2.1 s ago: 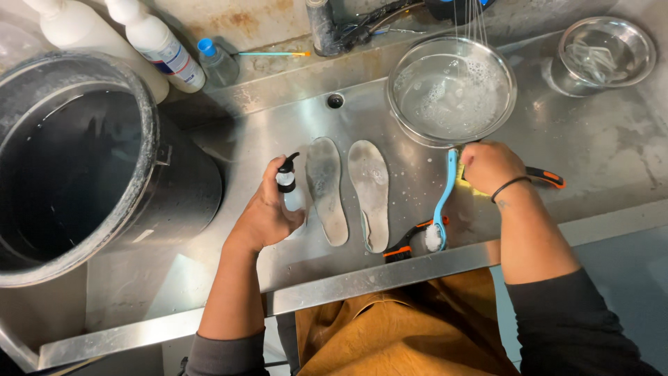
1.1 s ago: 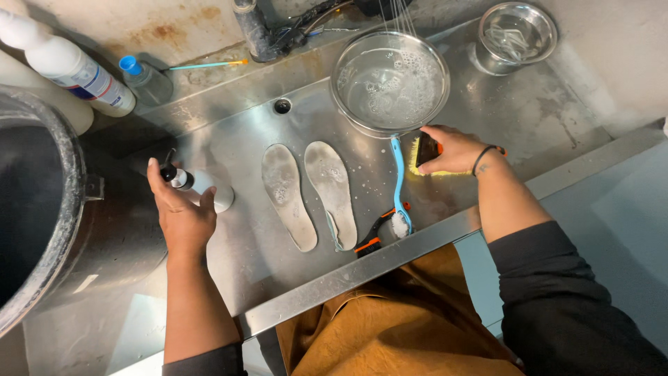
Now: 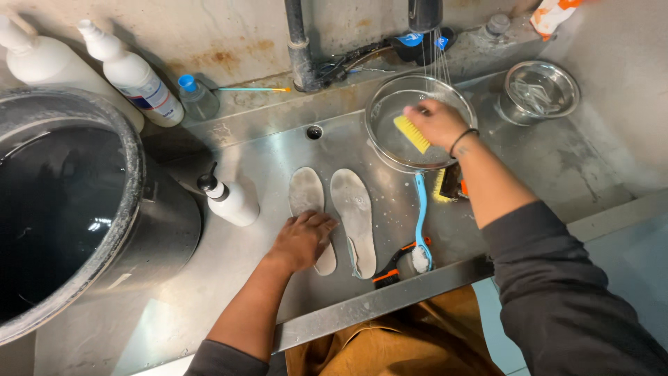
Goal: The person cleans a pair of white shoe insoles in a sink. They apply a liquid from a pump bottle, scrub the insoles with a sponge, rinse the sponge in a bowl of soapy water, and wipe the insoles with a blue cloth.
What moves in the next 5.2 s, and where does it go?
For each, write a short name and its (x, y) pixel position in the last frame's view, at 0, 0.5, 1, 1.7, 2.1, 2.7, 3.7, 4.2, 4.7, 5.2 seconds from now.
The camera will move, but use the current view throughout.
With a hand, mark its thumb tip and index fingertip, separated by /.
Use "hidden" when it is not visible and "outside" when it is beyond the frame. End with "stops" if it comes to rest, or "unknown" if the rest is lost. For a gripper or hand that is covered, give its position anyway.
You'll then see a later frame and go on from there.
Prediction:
white shoe insole: (310, 212) (308, 214) (291, 202) (280, 210) stops
white shoe insole: (354, 220) (354, 220) (354, 220) (356, 221) (356, 221) (352, 219) (337, 215) (323, 230) (327, 229) (322, 238)
wooden scrub brush with yellow bristles: (414, 131) (393, 132) (382, 142) (411, 220) (389, 216) (390, 256) (365, 205) (312, 246) (301, 223) (304, 215)
left hand: (324, 244)/(334, 224) (318, 246)/(324, 221) (300, 229)/(297, 222) (365, 253)/(364, 236) (342, 244)/(341, 222) (358, 260)/(359, 239) (320, 262)/(322, 256) (294, 262)/(302, 252) (305, 267)/(312, 249) (304, 272)/(310, 267)
right hand: (403, 110)/(414, 109) (396, 147)/(393, 127) (383, 145)/(388, 124) (399, 218)/(396, 197) (372, 209)/(376, 191) (389, 264)/(372, 245) (369, 200)/(360, 177) (312, 260)/(312, 242) (313, 247)/(311, 208) (321, 232)/(314, 200)

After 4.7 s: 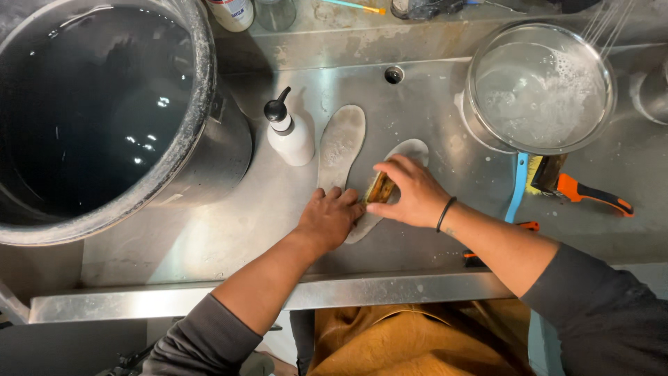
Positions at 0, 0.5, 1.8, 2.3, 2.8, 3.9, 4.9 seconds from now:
white shoe insole: (384, 191) (379, 201) (375, 198) (383, 194) (383, 190) (383, 193) (380, 176)
wooden scrub brush with yellow bristles: (381, 188) (383, 178) (382, 193) (412, 147) (390, 175) (413, 159) (392, 132)
left hand: (351, 225)/(362, 208) (352, 232)/(358, 227) (344, 237)/(349, 231) (347, 240)/(347, 230) (347, 241)/(356, 228) (349, 253)/(356, 235) (345, 252)/(353, 228)
right hand: (370, 209)/(376, 165) (379, 193)/(380, 157) (373, 216)/(375, 179) (399, 165)/(411, 131) (378, 198)/(388, 159) (397, 177)/(413, 142) (380, 151)/(387, 117)

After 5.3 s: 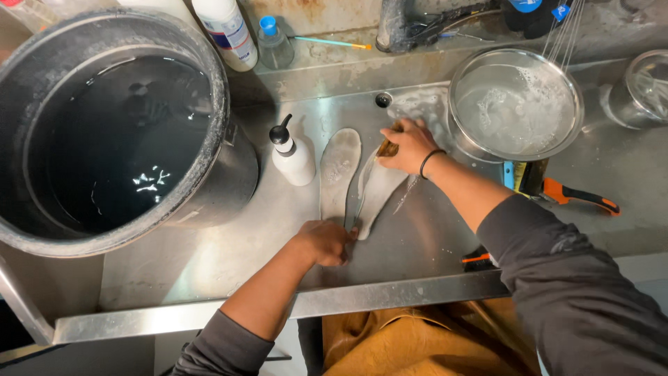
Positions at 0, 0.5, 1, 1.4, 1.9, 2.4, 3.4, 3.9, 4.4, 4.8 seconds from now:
white shoe insole: (378, 188) (381, 192) (376, 198) (374, 203) (372, 215) (377, 208) stops
wooden scrub brush with yellow bristles: (388, 145) (389, 139) (367, 207) (364, 215) (370, 204) (391, 147) (371, 219) (378, 205) (387, 149) (398, 141)
left hand: (350, 259)/(349, 243) (350, 257)/(347, 248) (351, 265)/(342, 258) (349, 265)/(339, 267) (353, 278)/(331, 275) (356, 280)/(330, 277) (353, 277)/(338, 271) stops
right hand: (379, 164)/(384, 132) (379, 160)/(382, 127) (363, 231)/(351, 198) (358, 238)/(348, 203) (366, 228)/(356, 196) (379, 165)/(383, 138) (370, 249)/(357, 214) (375, 228)/(368, 197) (377, 171)/(380, 139) (390, 157)/(394, 130)

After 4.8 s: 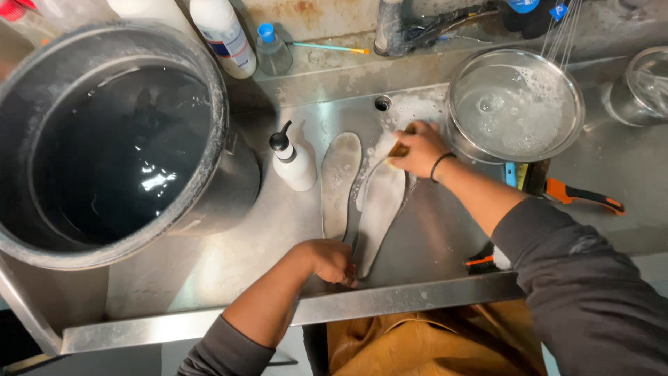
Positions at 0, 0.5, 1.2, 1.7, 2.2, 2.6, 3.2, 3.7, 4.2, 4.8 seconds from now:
white shoe insole: (378, 215) (379, 218) (384, 211) (376, 211) (385, 166) (380, 200) (374, 223) (377, 222) (379, 211) (380, 210)
wooden scrub brush with yellow bristles: (399, 147) (396, 165) (500, 125) (507, 123) (510, 112) (421, 156) (372, 221) (403, 173) (391, 180) (400, 186)
left hand: (357, 285)/(343, 279) (359, 287)/(344, 282) (367, 227)/(367, 218) (385, 175)/(391, 151) (359, 186)/(353, 183) (363, 239)/(358, 241) (349, 267)/(341, 277) (353, 267)/(347, 279) (360, 262)/(352, 277) (353, 274)/(347, 276)
right hand: (391, 164)/(395, 136) (388, 186)/(386, 162) (482, 131)/(503, 112) (484, 133)/(506, 108) (495, 118)/(514, 95) (409, 180)/(416, 145) (372, 250)/(359, 220) (397, 194)/(400, 167) (381, 203)/(385, 172) (394, 212)/(390, 181)

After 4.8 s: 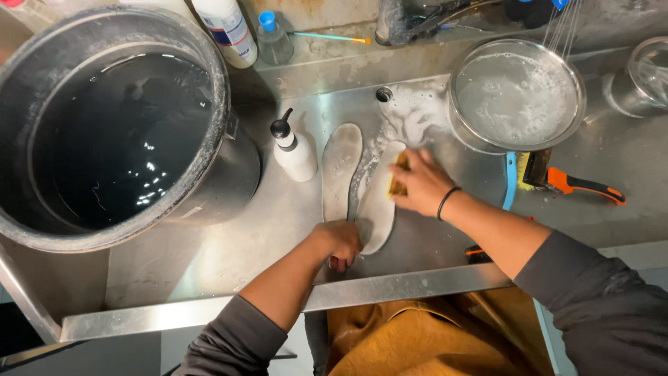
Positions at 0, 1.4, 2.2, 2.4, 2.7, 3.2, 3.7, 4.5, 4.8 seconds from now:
wooden scrub brush with yellow bristles: (400, 174) (396, 148) (385, 162) (392, 166) (375, 204) (405, 155) (399, 158) (386, 173) (402, 147)
left hand: (353, 263)/(347, 265) (375, 264)/(365, 252) (378, 263)/(364, 255) (377, 266)/(366, 254) (376, 265)/(364, 256) (379, 265)/(367, 240) (378, 263)/(368, 238) (378, 264)/(372, 237) (379, 266)/(373, 240)
right hand: (394, 200)/(390, 169) (386, 167)/(389, 138) (377, 183)/(377, 153) (387, 185)/(384, 159) (375, 228)/(361, 200) (397, 174)/(399, 147) (390, 179)/(390, 151) (378, 196)/(372, 163) (392, 169)/(394, 139)

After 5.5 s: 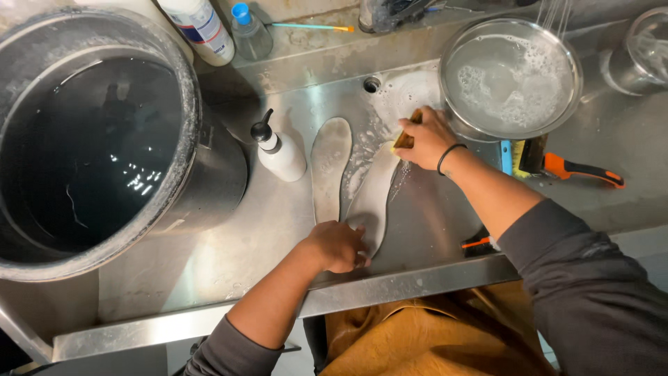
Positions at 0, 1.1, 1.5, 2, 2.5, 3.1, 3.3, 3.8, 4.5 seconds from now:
white shoe insole: (373, 198) (371, 201) (373, 201) (372, 201) (371, 198) (373, 198) (373, 203) (360, 199) (441, 129)
wooden scrub brush with yellow bristles: (407, 132) (395, 141) (400, 137) (392, 151) (376, 194) (385, 135) (469, 71) (511, 74) (513, 79)
left hand: (372, 258)/(368, 235) (369, 256)/(363, 250) (374, 259)/(364, 252) (376, 258)/(366, 251) (371, 256)/(363, 252) (371, 253)/(365, 250) (372, 222)/(370, 212) (389, 154)/(381, 150) (406, 167)/(425, 167)
right hand: (395, 153)/(400, 122) (387, 163)/(388, 132) (391, 156)/(393, 129) (386, 173)/(384, 142) (373, 220)/(359, 189) (382, 158)/(377, 129) (444, 91)/(465, 56) (500, 77)/(521, 53) (504, 82)/(521, 56)

